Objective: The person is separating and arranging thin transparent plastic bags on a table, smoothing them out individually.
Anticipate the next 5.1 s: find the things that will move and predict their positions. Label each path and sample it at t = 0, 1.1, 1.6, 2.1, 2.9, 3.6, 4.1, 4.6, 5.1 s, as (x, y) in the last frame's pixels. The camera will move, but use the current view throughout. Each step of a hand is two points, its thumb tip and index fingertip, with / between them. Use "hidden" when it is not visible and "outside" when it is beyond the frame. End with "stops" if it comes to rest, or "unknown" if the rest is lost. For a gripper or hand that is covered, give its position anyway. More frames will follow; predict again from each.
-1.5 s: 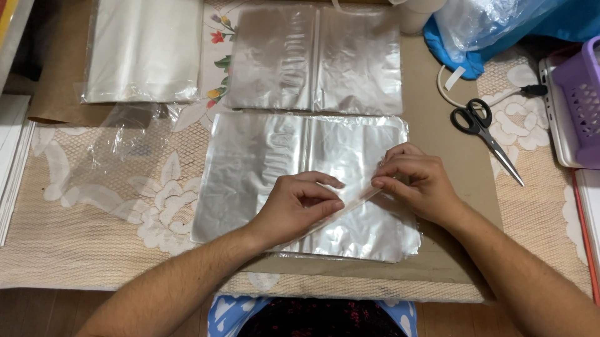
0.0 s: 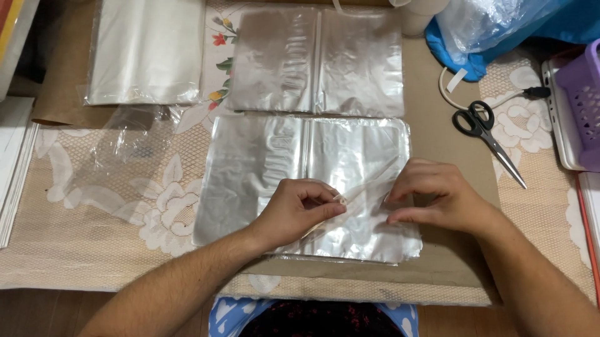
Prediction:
left hand: (345, 212)/(339, 209) (348, 220)/(330, 214) (341, 194)/(352, 185) (334, 203)/(336, 150) (346, 221)/(337, 219) (348, 221)/(334, 213) (343, 203)/(346, 201) (334, 206)/(336, 161) (351, 232)/(353, 212)
right hand: (382, 220)/(385, 202) (371, 200)/(377, 181) (376, 185)/(379, 180) (393, 250)/(373, 222) (395, 223)/(393, 204) (374, 201)/(374, 183) (375, 185)/(375, 180) (398, 251)/(378, 225) (374, 220)/(374, 215)

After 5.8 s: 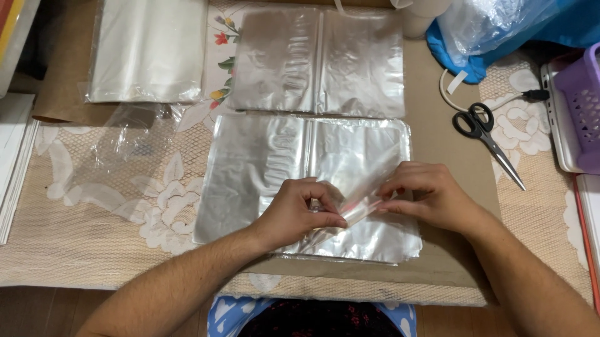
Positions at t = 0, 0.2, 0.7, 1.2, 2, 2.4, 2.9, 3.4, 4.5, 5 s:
left hand: (348, 224)/(338, 213) (347, 226)/(336, 213) (344, 200)/(340, 192) (346, 204)/(350, 200) (344, 215)/(339, 206) (345, 215)/(339, 205) (349, 209)/(353, 207) (346, 216)/(346, 211) (329, 198)/(328, 181) (346, 218)/(346, 214)
right hand: (375, 209)/(375, 195) (379, 202)/(382, 174) (378, 206)/(379, 199) (375, 195)/(375, 186) (377, 206)/(374, 182) (378, 222)/(368, 176) (376, 199)/(370, 170) (376, 198)/(374, 169) (384, 186)/(382, 183) (377, 177)/(383, 176)

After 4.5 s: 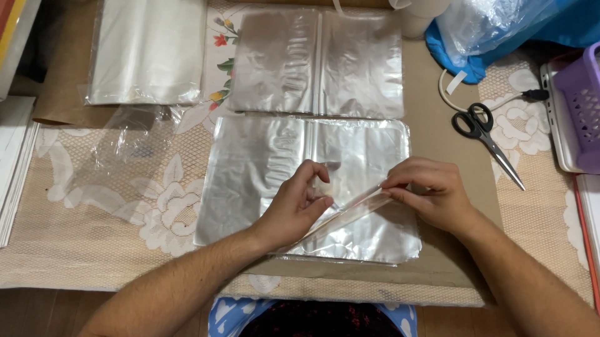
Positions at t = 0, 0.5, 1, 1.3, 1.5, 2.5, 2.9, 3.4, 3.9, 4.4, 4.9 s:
batch of clear plastic bags: (307, 183) (307, 184) (308, 188) (316, 188) (318, 171) (319, 73) (322, 66) (317, 69) stops
left hand: (328, 199)/(327, 182) (345, 219)/(345, 215) (347, 231)/(388, 218) (352, 202)/(345, 108) (314, 134)/(336, 78) (249, 87)/(241, 68) (251, 72)/(244, 48) (277, 97)/(273, 60) (357, 271)/(362, 215) (352, 244)/(355, 225) (336, 216)/(360, 211)
right hand: (383, 187)/(381, 185) (376, 179)/(382, 178) (396, 156)/(370, 176) (378, 169)/(371, 157) (396, 150)/(376, 127) (392, 54)/(390, 50) (380, 54)/(396, 39) (376, 106)/(378, 74) (393, 238)/(380, 221) (378, 215)/(370, 212) (390, 243)/(380, 225)

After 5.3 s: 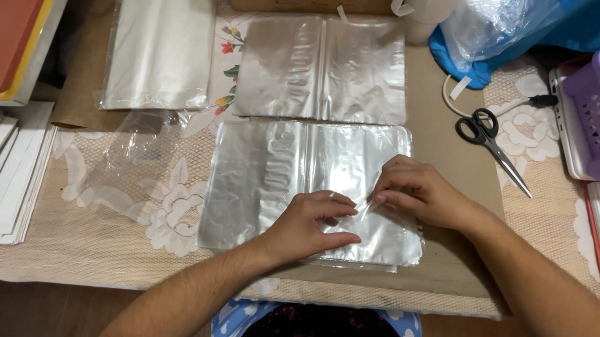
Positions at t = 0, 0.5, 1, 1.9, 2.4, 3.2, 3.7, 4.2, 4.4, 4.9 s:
left hand: (357, 239)/(358, 214) (342, 211)/(350, 203) (347, 214)/(361, 204) (344, 209)/(346, 204) (342, 205)/(347, 205) (343, 212)/(365, 197) (336, 214)/(358, 209) (351, 226)/(356, 211) (350, 226)/(352, 218) (350, 219)/(346, 212)
right hand: (374, 199)/(371, 199) (391, 241)/(376, 222) (371, 209)/(371, 209) (381, 193)/(381, 183) (380, 201)/(383, 196) (372, 185)/(376, 181) (378, 182)/(385, 166) (374, 227)/(376, 219) (371, 204)/(372, 202) (379, 206)/(384, 178)

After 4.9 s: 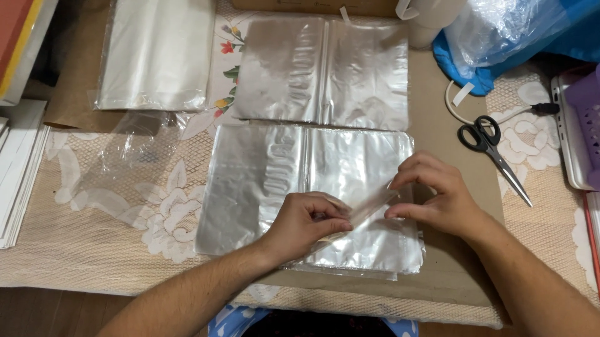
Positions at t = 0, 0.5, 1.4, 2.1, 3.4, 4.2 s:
left hand: (352, 226)/(348, 219) (353, 219)/(348, 216) (352, 214)/(342, 207) (349, 219)/(353, 207) (347, 217)/(351, 186) (347, 212)/(352, 211)
right hand: (381, 213)/(387, 185) (372, 212)/(372, 204) (377, 214)/(376, 212) (381, 208)/(378, 204) (379, 211)/(379, 209) (380, 202)/(380, 200)

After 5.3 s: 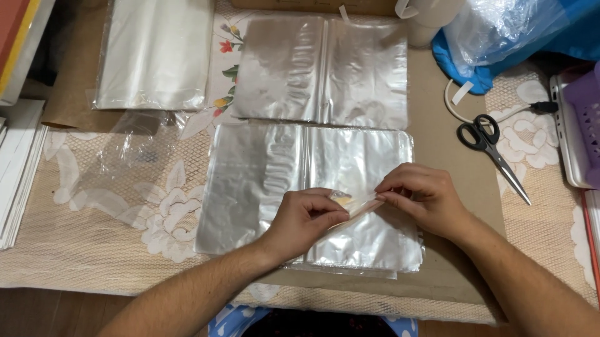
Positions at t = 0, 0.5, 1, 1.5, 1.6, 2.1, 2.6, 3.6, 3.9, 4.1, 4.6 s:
batch of clear plastic bags: (307, 191) (306, 190) (307, 192) (310, 192) (310, 195) (308, 193) (326, 136) (322, 74) stops
left hand: (348, 217)/(346, 213) (345, 214)/(354, 201) (346, 226)/(348, 221) (359, 240)/(367, 207) (370, 278)/(379, 212) (293, 146)/(306, 109) (249, 123)/(256, 107) (248, 39)/(248, 8) (247, 38)/(249, 8) stops
right hand: (377, 193)/(375, 190) (381, 252)/(377, 239) (381, 193)/(381, 194) (398, 164)/(371, 178) (384, 176)/(371, 171) (391, 175)/(380, 163) (404, 92)/(397, 94) (377, 61)/(374, 42) (335, 99)/(323, 94) (327, 107)/(321, 104) (331, 112)/(320, 110)

